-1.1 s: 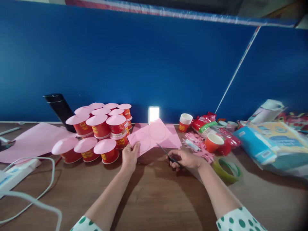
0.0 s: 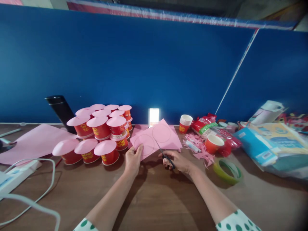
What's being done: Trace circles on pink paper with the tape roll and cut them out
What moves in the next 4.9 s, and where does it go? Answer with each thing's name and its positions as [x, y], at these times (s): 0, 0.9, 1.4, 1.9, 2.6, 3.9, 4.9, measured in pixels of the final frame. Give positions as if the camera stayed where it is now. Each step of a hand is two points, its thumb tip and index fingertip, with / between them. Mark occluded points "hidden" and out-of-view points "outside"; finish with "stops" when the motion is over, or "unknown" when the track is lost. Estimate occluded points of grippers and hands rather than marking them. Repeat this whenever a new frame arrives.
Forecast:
black-handled scissors: [164, 154] [165, 154] [165, 154] [165, 154] [165, 153] [167, 151] [173, 146]
pink paper with traced circle: [148, 141] [147, 142] [146, 143] [149, 145] [150, 146] [155, 151] [146, 148]
pink paper piece with traced circle: hidden hidden hidden [165, 134] [166, 135] [168, 140] [185, 152]
left hand: [143, 145]/[143, 147] [144, 146]/[143, 149] [144, 146]/[144, 149] [146, 148]/[146, 151] [147, 148]/[148, 151] [154, 152]/[155, 153] [148, 150]/[145, 147]
right hand: [163, 160]/[160, 157] [162, 160]/[160, 156] [162, 160]/[160, 156] [162, 160]/[163, 160] [162, 159]/[163, 158] [164, 155]/[165, 157] [174, 153]/[174, 144]

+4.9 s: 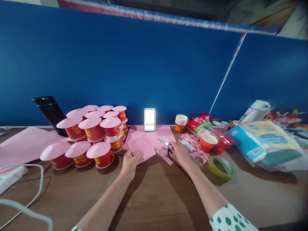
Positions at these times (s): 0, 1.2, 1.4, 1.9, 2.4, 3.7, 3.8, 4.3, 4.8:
black-handled scissors: [168, 146] [168, 145] [167, 146] [168, 145] [167, 145] [173, 142] [172, 142] [165, 145] [162, 148]
pink paper with traced circle: [141, 149] [155, 154] [153, 153] [152, 154] [152, 157] [156, 185] [153, 201] [154, 173] [147, 162]
left hand: [143, 151]/[140, 148] [148, 151]/[149, 146] [153, 154]/[154, 151] [151, 153]/[151, 151] [149, 153]/[148, 150] [156, 175]/[159, 173] [158, 195]/[163, 191] [155, 162]/[157, 162] [148, 152]/[148, 153]
right hand: [170, 153]/[170, 144] [161, 150]/[163, 143] [160, 150]/[163, 144] [161, 150]/[163, 143] [161, 149]/[162, 143] [167, 142]/[167, 139] [166, 143]/[167, 139] [161, 148]/[161, 144] [157, 154]/[157, 147]

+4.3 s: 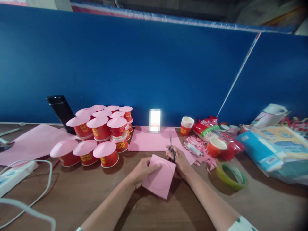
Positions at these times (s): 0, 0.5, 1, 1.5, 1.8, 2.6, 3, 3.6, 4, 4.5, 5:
pink paper with traced circle: [159, 176] [153, 164] [157, 160] stops
left hand: [161, 165]/[163, 165] [154, 154]/[153, 155] [155, 156]/[155, 155] [155, 155]/[155, 154] [155, 156]/[155, 156] [157, 157]/[156, 159] [156, 156]/[156, 157] [156, 157]/[156, 158] [155, 156]/[154, 159] [156, 156]/[155, 157] [157, 158]/[157, 156]
right hand: [167, 151]/[167, 147] [163, 157]/[163, 149] [165, 155]/[166, 147] [165, 154]/[167, 146] stops

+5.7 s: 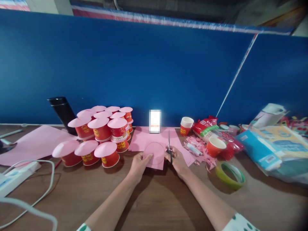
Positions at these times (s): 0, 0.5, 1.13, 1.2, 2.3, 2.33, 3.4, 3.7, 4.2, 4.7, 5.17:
black-handled scissors: [169, 150] [169, 149] [168, 151] [167, 151] [167, 150] [167, 150] [164, 149] [164, 151] [163, 152] stops
pink paper with traced circle: [154, 156] [152, 153] [150, 152] [150, 151] [150, 151] [150, 150] [148, 147] stops
left hand: [153, 154]/[153, 155] [151, 152]/[151, 153] [148, 151]/[149, 152] [148, 151]/[149, 152] [149, 151]/[149, 151] [149, 151]/[149, 151] [146, 147]/[148, 148] stops
right hand: [164, 154]/[165, 148] [164, 153]/[164, 148] [163, 155]/[165, 151] [162, 155]/[165, 151] [164, 152]/[164, 149] [164, 152]/[164, 149] [161, 155]/[163, 150] [162, 156]/[162, 151] [161, 157]/[160, 151] stops

